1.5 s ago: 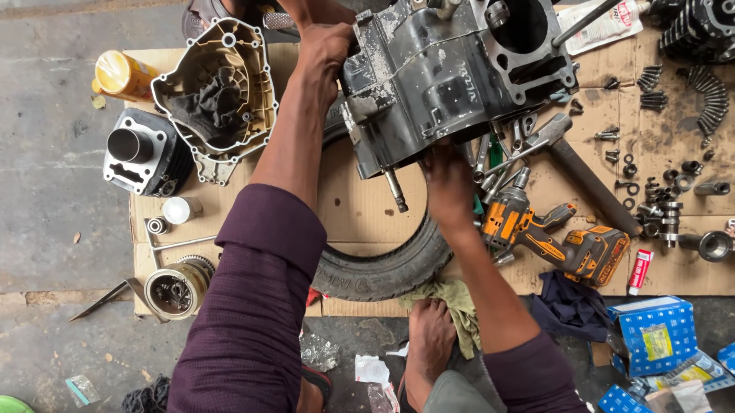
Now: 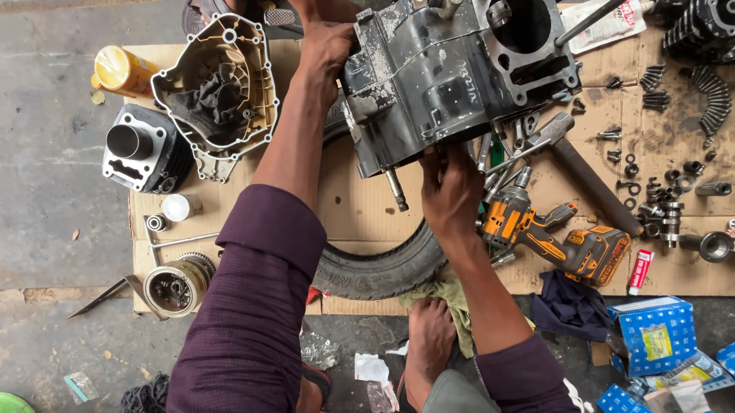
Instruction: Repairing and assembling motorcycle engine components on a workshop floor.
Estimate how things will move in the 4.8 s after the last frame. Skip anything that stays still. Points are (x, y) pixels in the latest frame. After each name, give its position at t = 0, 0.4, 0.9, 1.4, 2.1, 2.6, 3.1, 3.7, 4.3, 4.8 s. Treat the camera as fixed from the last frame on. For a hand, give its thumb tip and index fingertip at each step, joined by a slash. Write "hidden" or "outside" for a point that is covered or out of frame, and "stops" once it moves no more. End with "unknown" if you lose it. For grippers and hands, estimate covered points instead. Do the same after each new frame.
left hand: (350, 33)/(351, 33) (353, 32)/(350, 36) (355, 54)/(349, 48) (328, 108)/(323, 90) (322, 102)/(326, 68) (344, 43)/(356, 12) (344, 44)/(346, 38) (353, 40)/(349, 40) (358, 57)/(351, 50) (354, 42)/(350, 33)
right hand: (432, 147)/(433, 155) (432, 151)/(438, 149) (440, 153)/(437, 163) (440, 147)/(440, 166) (460, 144)/(430, 166) (462, 140)/(441, 166) (461, 139)/(442, 164) (454, 140)/(438, 166) stops

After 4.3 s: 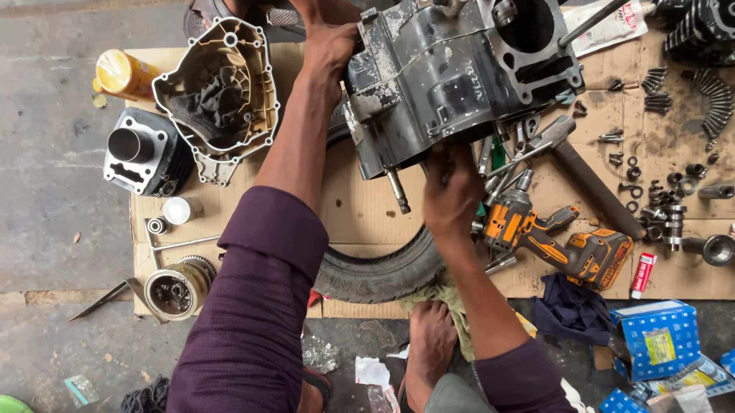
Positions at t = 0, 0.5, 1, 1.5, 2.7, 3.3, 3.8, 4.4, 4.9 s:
left hand: (356, 59)/(349, 52) (351, 43)/(348, 35) (349, 40)/(319, 8) (351, 26)/(347, 20) (350, 58)/(344, 60) (355, 65)/(347, 80) (348, 68)/(345, 73) (351, 68)/(344, 84) (354, 57)/(344, 72)
right hand: (451, 147)/(432, 159) (450, 144)/(434, 163) (440, 149)/(439, 159) (434, 148)/(438, 152) (469, 149)/(437, 172) stops

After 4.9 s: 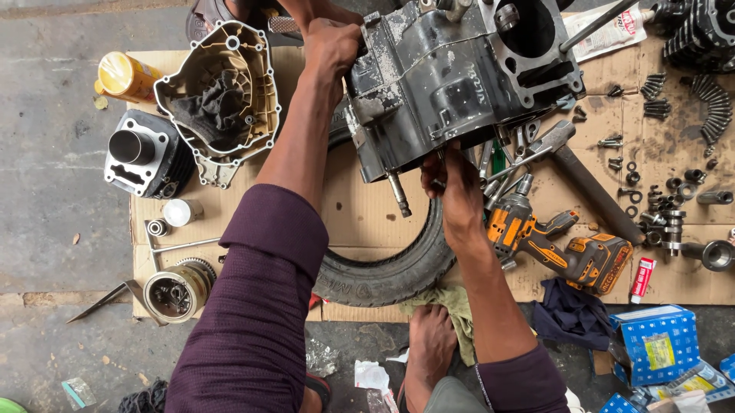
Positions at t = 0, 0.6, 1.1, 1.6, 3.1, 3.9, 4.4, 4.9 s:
black engine crankcase with long studs: (456, 83) (455, 76) (458, 75) (467, 71) (449, 64) (477, 107) (468, 112) (455, 133)
left hand: (350, 51)/(340, 66) (343, 56)/(343, 64) (344, 42)/(344, 50) (352, 29)/(354, 33) outside/(335, 10) (345, 130)/(378, 135) (331, 114)/(369, 120) (329, 139)/(366, 145)
right hand: (455, 144)/(429, 166) (438, 144)/(442, 151) (444, 141)/(438, 165) (466, 144)/(450, 168) (553, 57)/outside (608, 20)/(609, 4) unknown

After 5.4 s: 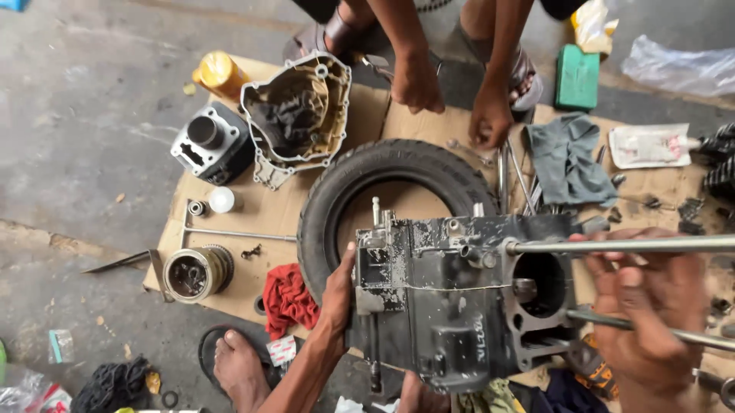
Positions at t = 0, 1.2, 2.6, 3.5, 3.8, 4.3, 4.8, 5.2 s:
black engine crankcase with long studs: (462, 296) (435, 261) (447, 260) (427, 235) (425, 219) (429, 197) (432, 217) (427, 210)
left hand: (350, 244)/(381, 254) (347, 232)/(350, 218) (347, 227)/(364, 238) (351, 218)/(340, 182) (352, 198)/(341, 170) (360, 176)/(353, 163) (356, 220)/(333, 184) (352, 204)/(340, 186)
right hand: (629, 265)/(642, 252) (540, 279)/(562, 224) (567, 157)/(554, 168) (505, 124)/(505, 126) (499, 106)/(488, 110) (488, 112)/(479, 124) (480, 107)/(478, 85) (463, 99)/(463, 105)

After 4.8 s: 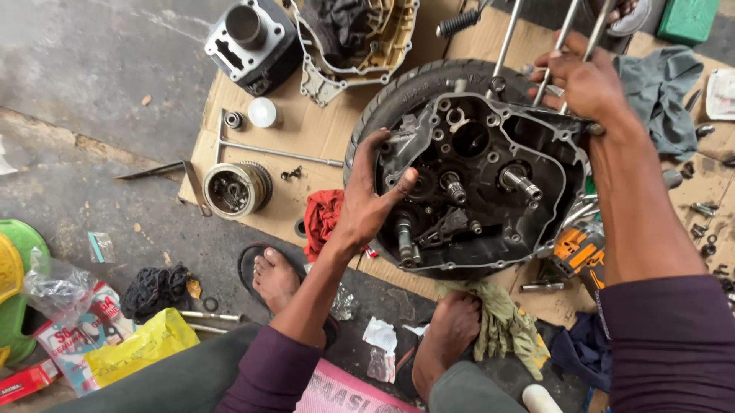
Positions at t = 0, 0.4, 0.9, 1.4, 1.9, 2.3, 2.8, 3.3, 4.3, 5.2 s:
black engine crankcase with long studs: (480, 181) (473, 173) (458, 183) stops
red rag: (324, 221) (324, 221) (324, 221) (324, 221) (324, 221) (324, 221) (331, 235) (337, 245) (339, 256) (335, 236)
left hand: (415, 175)/(386, 132) (409, 156)/(390, 135) (407, 171)/(382, 118) outside/(503, 347) (368, 358)/(385, 331) (323, 259)/(330, 229) (302, 242)/(315, 244) (290, 284)/(323, 290) (299, 270)/(301, 267) (288, 158)/(287, 153)
right hand: (558, 62)/(559, 35) (538, 50)/(534, 58) (576, 250)/(600, 222) (545, 394)/(551, 361) (560, 401)/(558, 362) (424, 381)/(416, 360) (304, 257)/(310, 239) (313, 239)/(300, 240) (320, 235)/(313, 236) (309, 259)/(308, 236)

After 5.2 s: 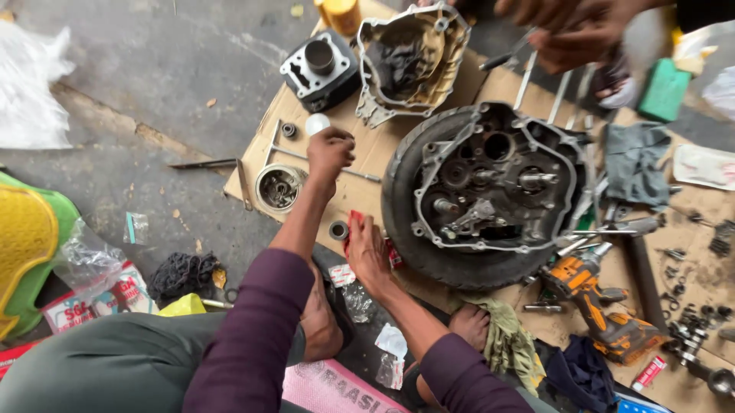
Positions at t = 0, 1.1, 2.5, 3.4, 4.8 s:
red rag: (363, 234) (370, 257) (428, 344) (486, 383) (472, 288)
small dark metal lever part: hidden (324, 228) (432, 395) (484, 332) hidden
left hand: (349, 144)/(349, 139) (319, 220)/(334, 218) (413, 391)/(430, 378) (494, 379)/(488, 365) (467, 288)/(485, 281)
right hand: (347, 244)/(351, 221) (379, 217)/(373, 224) (451, 409)/(449, 364) (501, 304)/(473, 304) (487, 326)/(492, 301)

